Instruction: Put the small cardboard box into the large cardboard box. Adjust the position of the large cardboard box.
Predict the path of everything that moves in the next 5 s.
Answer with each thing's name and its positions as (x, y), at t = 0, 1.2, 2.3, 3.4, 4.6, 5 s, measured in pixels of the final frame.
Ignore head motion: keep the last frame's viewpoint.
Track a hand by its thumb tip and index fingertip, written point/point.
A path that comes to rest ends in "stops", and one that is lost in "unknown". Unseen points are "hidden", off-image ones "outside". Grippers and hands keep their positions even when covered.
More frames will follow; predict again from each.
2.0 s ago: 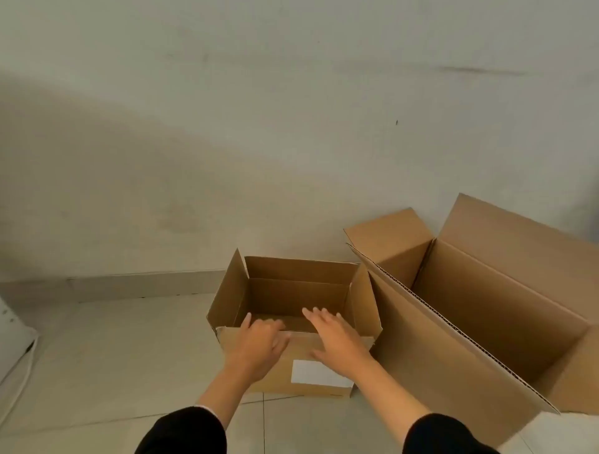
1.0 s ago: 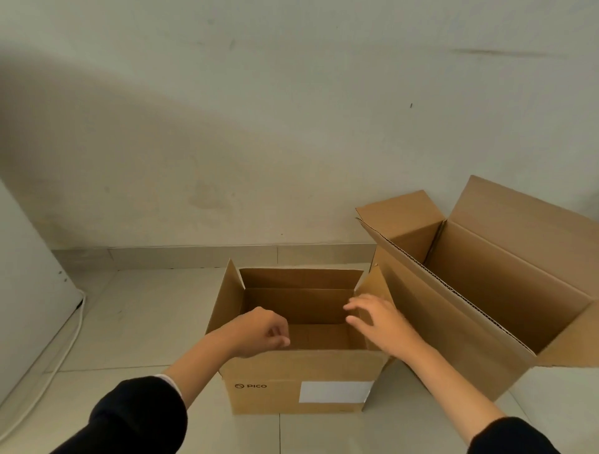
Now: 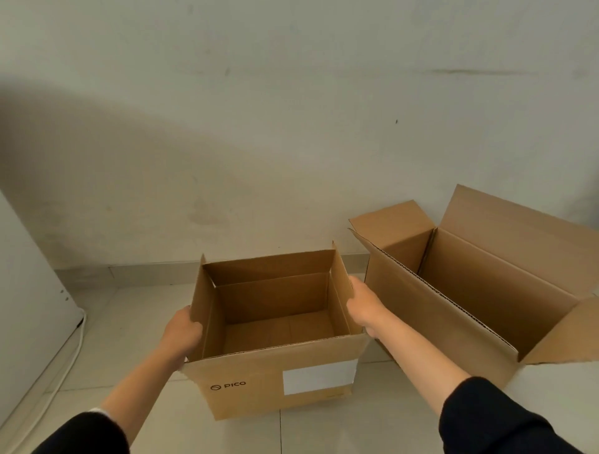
small cardboard box with white label: (279, 332) (322, 142) (531, 164) (495, 280) (479, 287) (503, 293)
large cardboard box: (463, 295) (463, 295) (463, 295) (463, 295) (476, 318) (516, 327)
left hand: (194, 327)/(206, 320) (220, 146)/(235, 129) (402, 137)/(420, 127) (439, 260)/(438, 241) (440, 334)/(468, 335) (420, 300)/(443, 289)
right hand: (353, 300)/(349, 273) (436, 160)/(447, 122) outside (549, 310)/(549, 318) (566, 381)/(554, 366) (518, 347)/(517, 329)

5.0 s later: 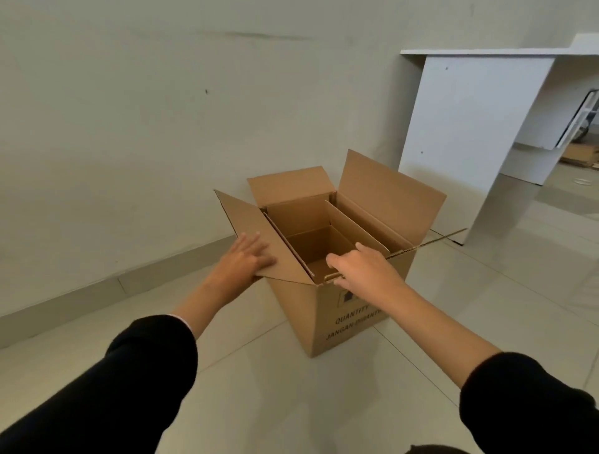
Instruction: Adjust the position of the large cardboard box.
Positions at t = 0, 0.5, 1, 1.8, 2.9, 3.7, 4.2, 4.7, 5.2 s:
small cardboard box with white label: (318, 238) (342, 226) (391, 192) (393, 168) (451, 145) (451, 134) (443, 139) (446, 132) (448, 124)
large cardboard box: (329, 264) (366, 251) (410, 211) (407, 184) (460, 162) (456, 157) (446, 158) stops
left hand: (260, 268)/(279, 250) (292, 237)/(277, 215) (345, 207)/(329, 191) (351, 186)/(337, 172) (409, 172)/(397, 159) (405, 164)/(394, 153) (399, 168)/(382, 156) (442, 158)/(433, 153) (411, 153)/(389, 155)
right hand: (335, 280)/(332, 265) (407, 254)/(405, 259) (441, 219)/(437, 222) (441, 191)/(438, 194) (478, 168)/(476, 170) (467, 160)/(471, 158) (461, 163)/(465, 160) (458, 166)/(448, 161) (453, 156)/(443, 143)

